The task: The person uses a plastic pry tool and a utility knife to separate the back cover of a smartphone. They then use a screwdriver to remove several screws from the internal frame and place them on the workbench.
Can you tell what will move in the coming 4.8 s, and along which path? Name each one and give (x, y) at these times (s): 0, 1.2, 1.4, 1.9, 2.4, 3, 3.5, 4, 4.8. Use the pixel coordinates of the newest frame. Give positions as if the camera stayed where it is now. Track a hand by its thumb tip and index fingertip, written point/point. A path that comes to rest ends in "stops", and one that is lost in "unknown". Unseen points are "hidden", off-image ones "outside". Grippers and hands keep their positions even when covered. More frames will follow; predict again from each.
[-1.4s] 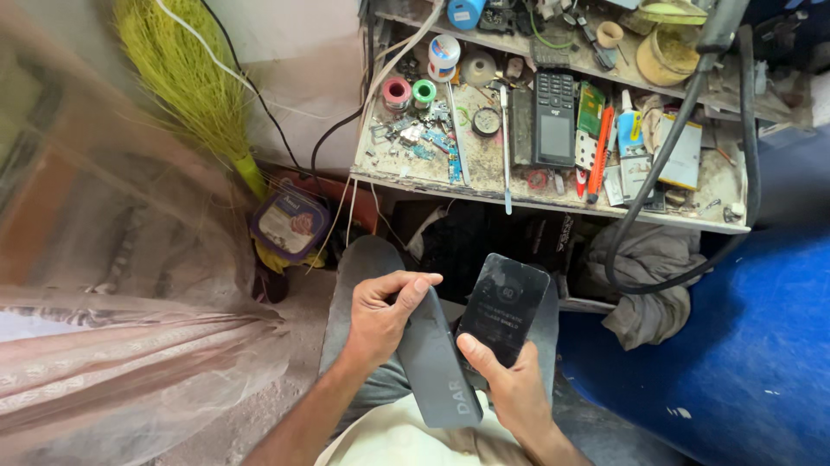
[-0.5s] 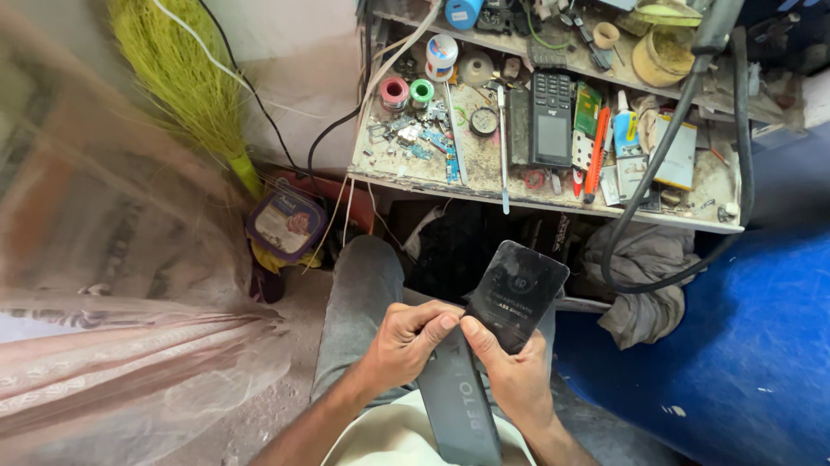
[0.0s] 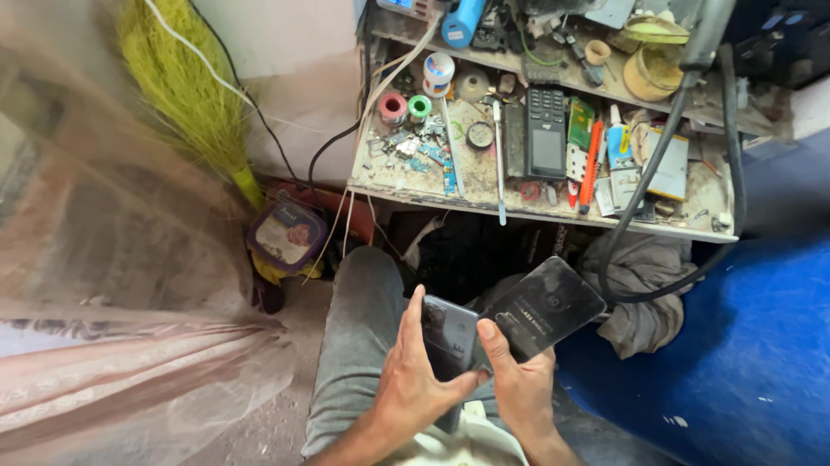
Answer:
black smartphone with lit screen: (542, 308) (497, 302) (487, 305) (485, 295) (526, 265) outside outside outside outside
smartphone body with battery: (445, 349) (442, 363) (447, 368) (442, 367) (432, 352) (362, 324) (366, 317) (402, 322) (463, 289)
dark gray phone back cover: (445, 349) (442, 365) (447, 371) (442, 369) (433, 352) (356, 322) (360, 313) (393, 312) (456, 267)
left hand: (480, 375)/(415, 285) (439, 406)/(447, 303) (438, 411)/(448, 309) (448, 409)/(445, 307) (444, 382)/(441, 281) (371, 323)/(361, 270) (374, 317)/(358, 264) (414, 312)/(388, 255) (443, 258)/(432, 202)
right hand: (487, 325)/(486, 328) (470, 331)/(467, 329) (468, 335)/(463, 328) (469, 335)/(464, 327) (498, 300)/(502, 298) (817, 207)/outside outside (815, 131)/outside (472, 306)/(464, 301)

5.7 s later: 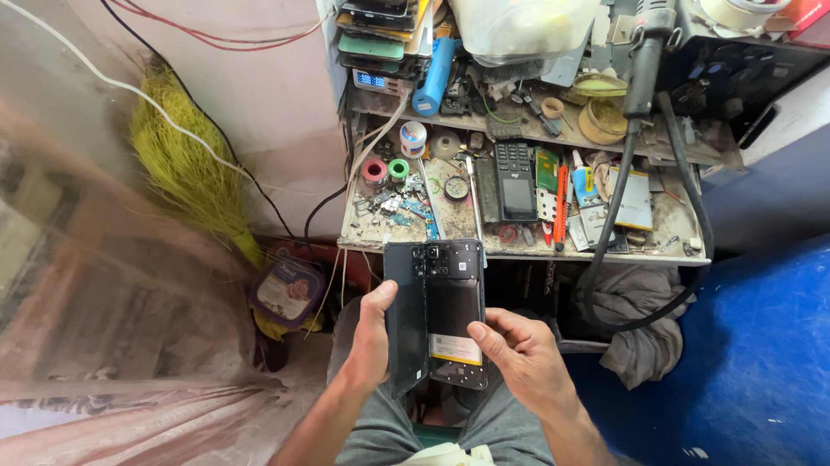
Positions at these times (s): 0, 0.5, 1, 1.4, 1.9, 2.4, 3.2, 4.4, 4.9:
smartphone body with battery: (455, 315) (445, 315) (458, 318) (471, 335) (577, 307) (593, 309) (474, 308) (398, 308) (401, 302)
dark gray phone back cover: (406, 317) (402, 317) (391, 320) (413, 334) (405, 300) (522, 177) (512, 169) stops
left hand: (390, 282)/(430, 278) (414, 298)/(419, 290) (402, 299)/(410, 291) (419, 314)/(425, 297) (410, 273)/(409, 250) (537, 171)/(536, 140) (464, 303)/(466, 299) (388, 296)/(397, 282) (373, 284)/(411, 256)
right hand: (476, 330)/(462, 322) (452, 342)/(455, 329) (482, 334)/(467, 326) (485, 320)/(461, 310) (591, 300)/(575, 288) (619, 311)/(595, 289) (596, 299)/(625, 271) (713, 264)/(727, 256) (572, 237)/(577, 218)

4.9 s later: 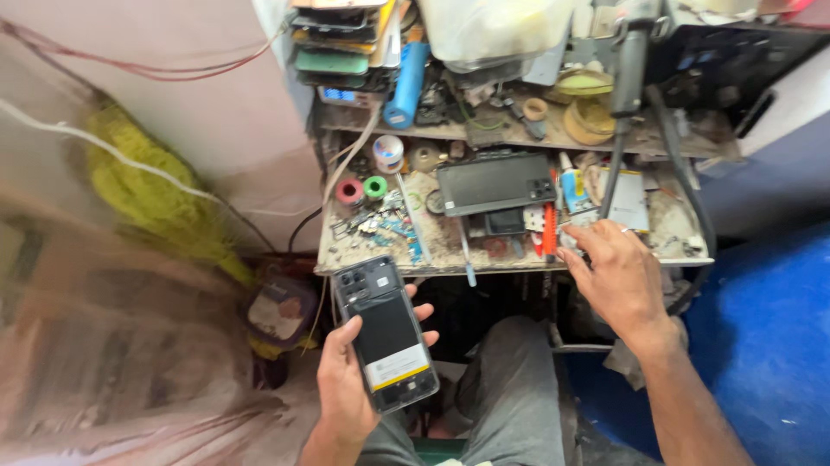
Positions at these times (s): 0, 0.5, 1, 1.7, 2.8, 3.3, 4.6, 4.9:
smartphone body with battery: (385, 334) (387, 324) (394, 309) (394, 239) (396, 231) (401, 220) (382, 224) (393, 229)
small silver screwdriver: hidden hidden (667, 227) (435, 299) (430, 294) (445, 282) (533, 173) (515, 179)
left hand: (354, 318)/(394, 283) (350, 306)/(398, 277) (348, 285)/(400, 256) (353, 216)/(403, 193) (363, 209)/(410, 190) (371, 195)/(417, 179) (338, 196)/(388, 168) (352, 200)/(405, 177)
right hand: (563, 250)/(567, 229) (567, 245)/(581, 238) (681, 232)/(683, 241) (446, 305)/(451, 293) (432, 309)/(430, 280) (436, 299)/(427, 266) (523, 178)/(513, 171) (501, 182)/(502, 176)

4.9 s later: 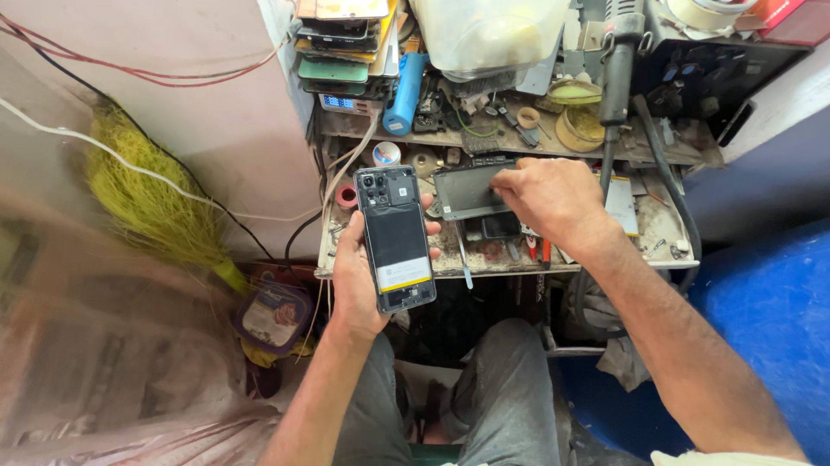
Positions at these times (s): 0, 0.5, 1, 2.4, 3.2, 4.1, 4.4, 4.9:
small silver screwdriver: (512, 190) (512, 166) (428, 313) (431, 307) (487, 228) (498, 208) (443, 296) (446, 302)
left hand: (356, 209)/(407, 187) (354, 213)/(408, 192) (349, 211)/(403, 190) (363, 208)/(409, 190) (344, 210)/(389, 185) stops
right hand: (499, 192)/(500, 187) (502, 186)/(499, 170) (428, 324)/(421, 303) (417, 319)/(410, 278) (485, 239)/(486, 223) (488, 223)/(483, 188) (435, 307)/(432, 283) (435, 311)/(434, 288)

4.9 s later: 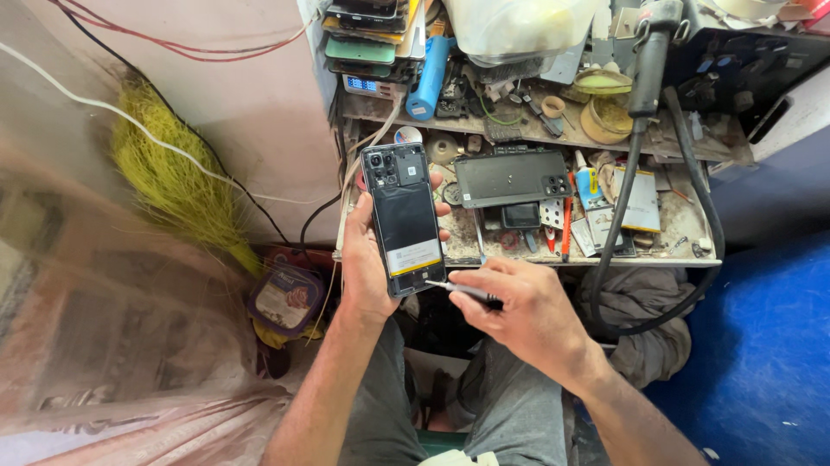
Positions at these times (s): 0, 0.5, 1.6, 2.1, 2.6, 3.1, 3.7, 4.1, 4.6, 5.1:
small silver screwdriver: (466, 291) (458, 298) (458, 282) (453, 279) (453, 270) (452, 265) (451, 264) (462, 253) (542, 179) (537, 160)
left hand: (362, 191)/(416, 167) (362, 192)/(412, 164) (369, 195)/(420, 169) (384, 199)/(429, 175) (380, 192)/(426, 171) (378, 187)/(426, 169) (379, 182)/(429, 165) (369, 181)/(420, 163) (356, 185)/(396, 157) (355, 185)/(397, 158)
right hand: (453, 299)/(454, 276) (445, 309)/(444, 285) (447, 292)/(447, 270) (440, 285)/(453, 280) (442, 283)/(441, 253) (437, 272)/(440, 249) (440, 272)/(445, 244) (450, 262)/(457, 243) (530, 180)/(529, 174) (522, 166)/(524, 157)

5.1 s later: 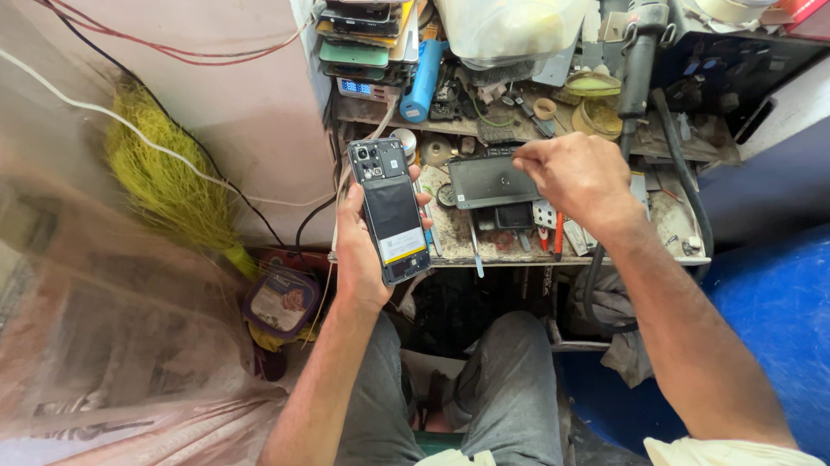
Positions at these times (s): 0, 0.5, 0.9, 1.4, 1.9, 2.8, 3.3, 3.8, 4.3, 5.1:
small silver screwdriver: (532, 159) (462, 265) (457, 262) (454, 265) (451, 263) (457, 258) (454, 254) (509, 201) (529, 177) (523, 210)
left hand: (352, 184)/(393, 158) (347, 184)/(397, 155) (351, 184)/(397, 153) (359, 185)/(404, 155) (373, 192)/(414, 162) (372, 186)/(416, 162) (374, 182)/(417, 158) (347, 180)/(391, 154) (343, 182)/(387, 152) (346, 189)/(386, 153)
right hand: (517, 164)/(519, 156) (454, 276)/(452, 257) (448, 271)/(446, 253) (445, 270)/(448, 253) (440, 262)/(458, 265) (438, 269)/(439, 237) (444, 257)/(451, 233) (502, 209)/(502, 194) (516, 175)/(518, 168) (514, 215)/(510, 203)

